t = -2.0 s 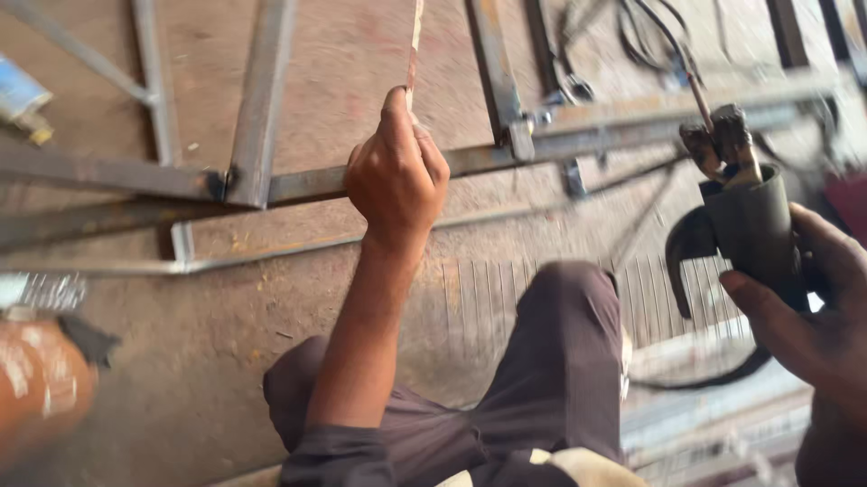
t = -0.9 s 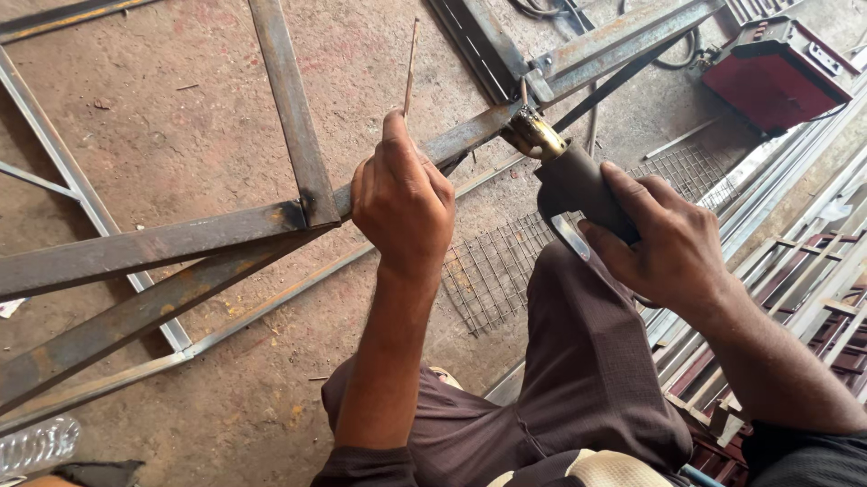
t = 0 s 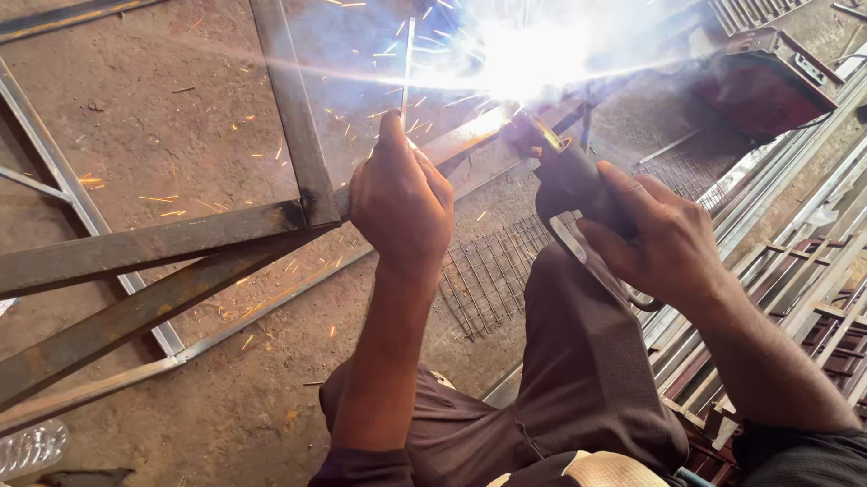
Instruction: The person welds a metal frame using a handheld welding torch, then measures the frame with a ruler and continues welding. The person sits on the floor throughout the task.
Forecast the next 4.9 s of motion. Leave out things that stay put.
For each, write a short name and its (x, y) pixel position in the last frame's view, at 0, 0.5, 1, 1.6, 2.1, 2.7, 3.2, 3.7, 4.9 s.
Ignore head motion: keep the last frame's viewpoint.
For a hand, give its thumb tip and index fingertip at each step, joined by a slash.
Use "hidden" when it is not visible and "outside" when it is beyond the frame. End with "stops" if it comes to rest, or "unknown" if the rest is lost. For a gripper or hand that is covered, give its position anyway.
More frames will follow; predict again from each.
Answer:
black welding electrode holder: (577, 183) (591, 183) (634, 176) (576, 195) (581, 194) (585, 191) (585, 192) (703, 169) outside
thin flat ruler strip: (408, 68) (409, 68) (406, 81) (412, 78) (413, 78) (414, 82) (422, 83) (426, 89) outside
left hand: (408, 141)/(390, 109) (407, 142)/(391, 106) (408, 152)/(391, 118) (412, 150)/(394, 116) (412, 150)/(394, 116) (416, 152)/(398, 118) (422, 154)/(406, 120) (428, 155)/(410, 120) outside/(320, 24)
right hand: (583, 231)/(603, 162) (597, 225)/(607, 162) (642, 212)/(637, 162) (581, 240)/(598, 180) (585, 236)/(604, 175) (587, 233)/(605, 171) (589, 234)/(606, 173) (695, 218)/(740, 163) outside

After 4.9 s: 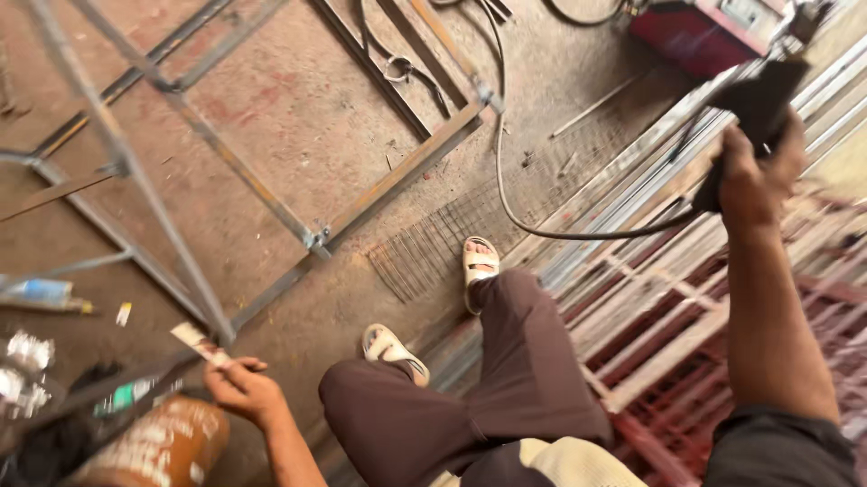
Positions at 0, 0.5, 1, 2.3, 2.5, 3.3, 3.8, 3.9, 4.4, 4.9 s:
black welding electrode holder: (756, 108) outside (567, 119) (607, 124) (733, 27) (492, 20) hidden hidden hidden (505, 75)
thin flat ruler strip: (203, 346) (220, 393) (309, 345) (346, 158) (358, 177) (372, 198) (386, 197) (390, 201) (378, 199) (377, 200)
welded steel tube frame: (217, 142) (217, 142) (217, 142) (219, 202) (201, 196) (230, 205) (248, 224) (231, 216) (230, 212) (210, 182)
left hand: (222, 360)/(227, 352) (236, 409)/(238, 399) (322, 364)/(319, 353) (355, 181)/(342, 173) (370, 202)/(355, 194) (381, 211)/(370, 204) (400, 219)/(383, 212) (402, 221)/(387, 214) (387, 216)/(378, 212) (390, 220)/(372, 212)
right hand: (735, 145)/(768, 110) outside (564, 135)/(571, 109) (549, 127)/(571, 102) (668, 39)/(672, 22) outside (296, 97)/(280, 64) (285, 119)/(276, 86) (290, 122)/(312, 100) (296, 129)/(317, 109)

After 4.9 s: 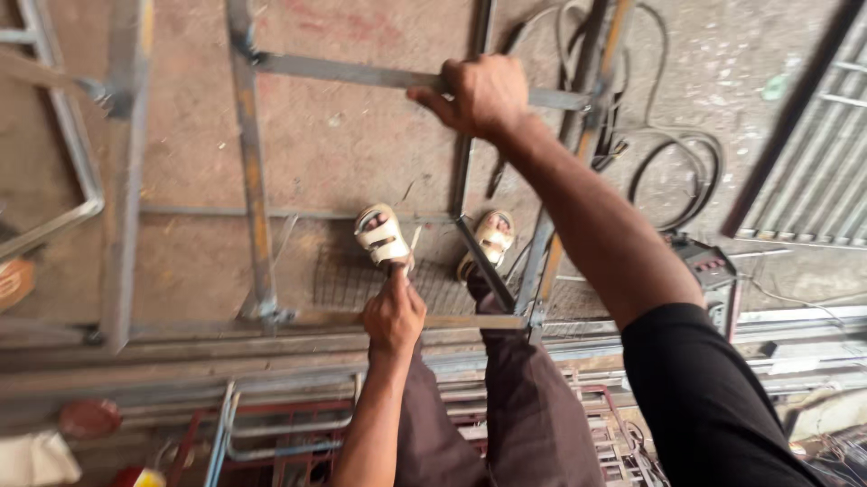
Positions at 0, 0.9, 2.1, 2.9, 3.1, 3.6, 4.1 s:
thin flat ruler strip: (412, 246) outside (168, 287) (182, 290) (180, 290) hidden hidden
welded steel tube frame: (247, 95) (193, 197) outside outside outside outside (9, 297)
left hand: (405, 278)/(397, 256) (58, 395)/(31, 398) (174, 317)/(158, 304) (182, 317)/(172, 310) (182, 321)/(171, 313) (177, 312)/(167, 305) (319, 343)/(317, 332)
right hand: (413, 95)/(455, 90) (363, 89)/(384, 49) outside outside/(13, 95) outside/(14, 112) (211, 142)/(194, 72) (333, 147)/(387, 142)

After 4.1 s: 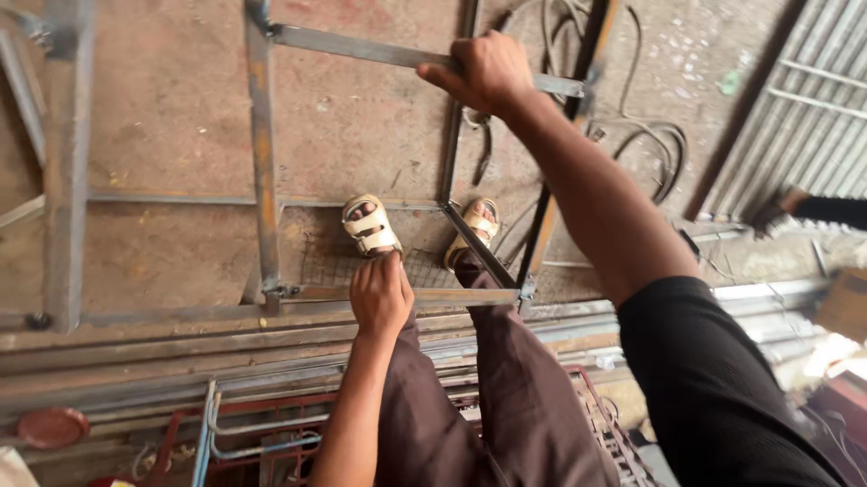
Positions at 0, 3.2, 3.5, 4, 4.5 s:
thin flat ruler strip: hidden (344, 191) (340, 216) (347, 331) (367, 286)
welded steel tube frame: (261, 95) (217, 147) (275, 80) stops
left hand: (397, 265)/(396, 254) (337, 214)/(333, 202) (346, 233)/(339, 227) (358, 330)/(354, 326) (332, 299)/(329, 294)
right hand: (422, 71)/(464, 73) (467, 138)/(491, 100) (565, 271)/(578, 254) (621, 284)/(620, 283) (617, 239)/(624, 225)

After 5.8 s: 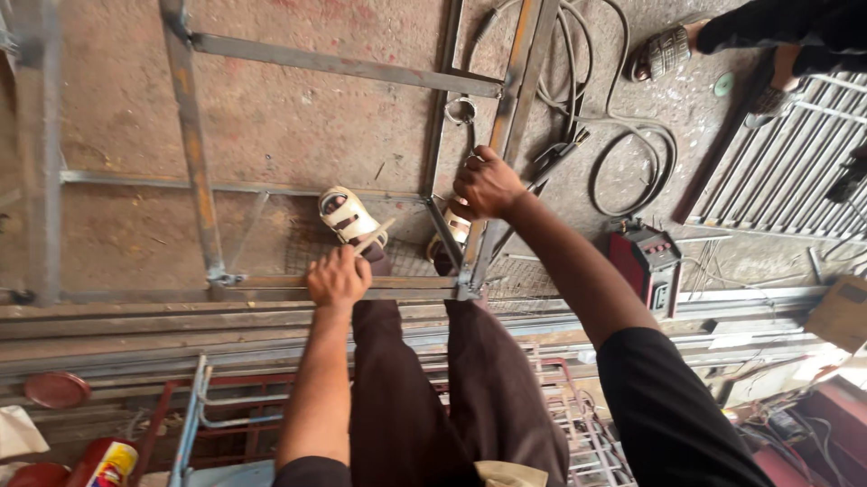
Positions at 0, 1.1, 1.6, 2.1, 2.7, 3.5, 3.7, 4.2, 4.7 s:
thin flat ruler strip: (375, 235) (414, 221) (387, 223) (343, 226) (322, 238) (330, 239) (328, 235) (333, 231) (331, 239)
welded steel tube frame: (192, 95) (411, 134) (448, 162) (419, 198) (167, 133) (168, 75) (169, 65) (180, 52) (178, 69)
left hand: (358, 254)/(350, 256) (398, 246)/(378, 245) (372, 245)/(352, 238) (337, 240)/(324, 237) (326, 245)/(316, 258) (328, 250)/(321, 269) stops
right hand: (452, 202)/(477, 193) (487, 176)/(515, 187) (475, 197)/(501, 204) (451, 178)/(477, 191) (415, 188)/(443, 190) (416, 198)/(445, 191) (418, 203)/(445, 195) (412, 196)/(443, 191) (408, 196)/(438, 195)

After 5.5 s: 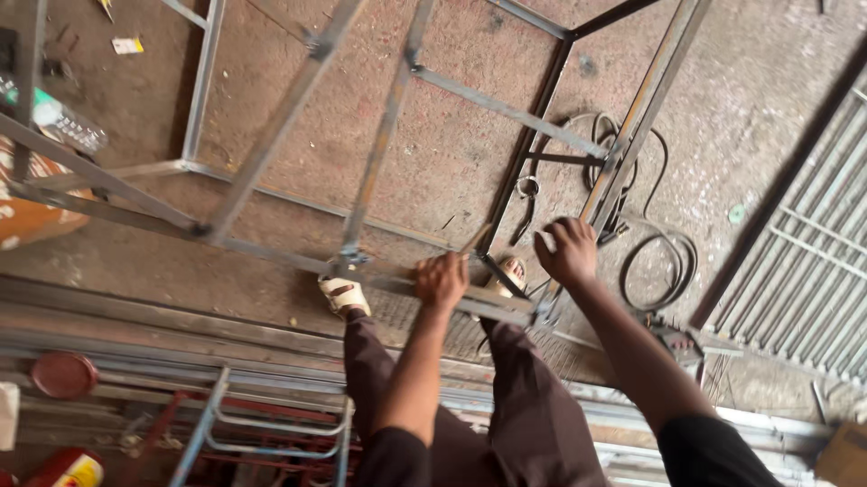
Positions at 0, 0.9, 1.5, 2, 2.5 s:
thin flat ruler strip: (475, 239) (500, 294) (521, 342) (570, 360) (582, 374)
welded steel tube frame: (400, 95) (447, 68) stops
left hand: (466, 252)/(455, 258) (358, 234)/(361, 207) (512, 353)/(492, 363) (538, 357)/(527, 362) (559, 376)/(546, 372)
right hand: (538, 234)/(548, 228) (555, 435)/(553, 437) (542, 403)/(546, 394) (570, 369)/(558, 359) (606, 414)/(605, 399)

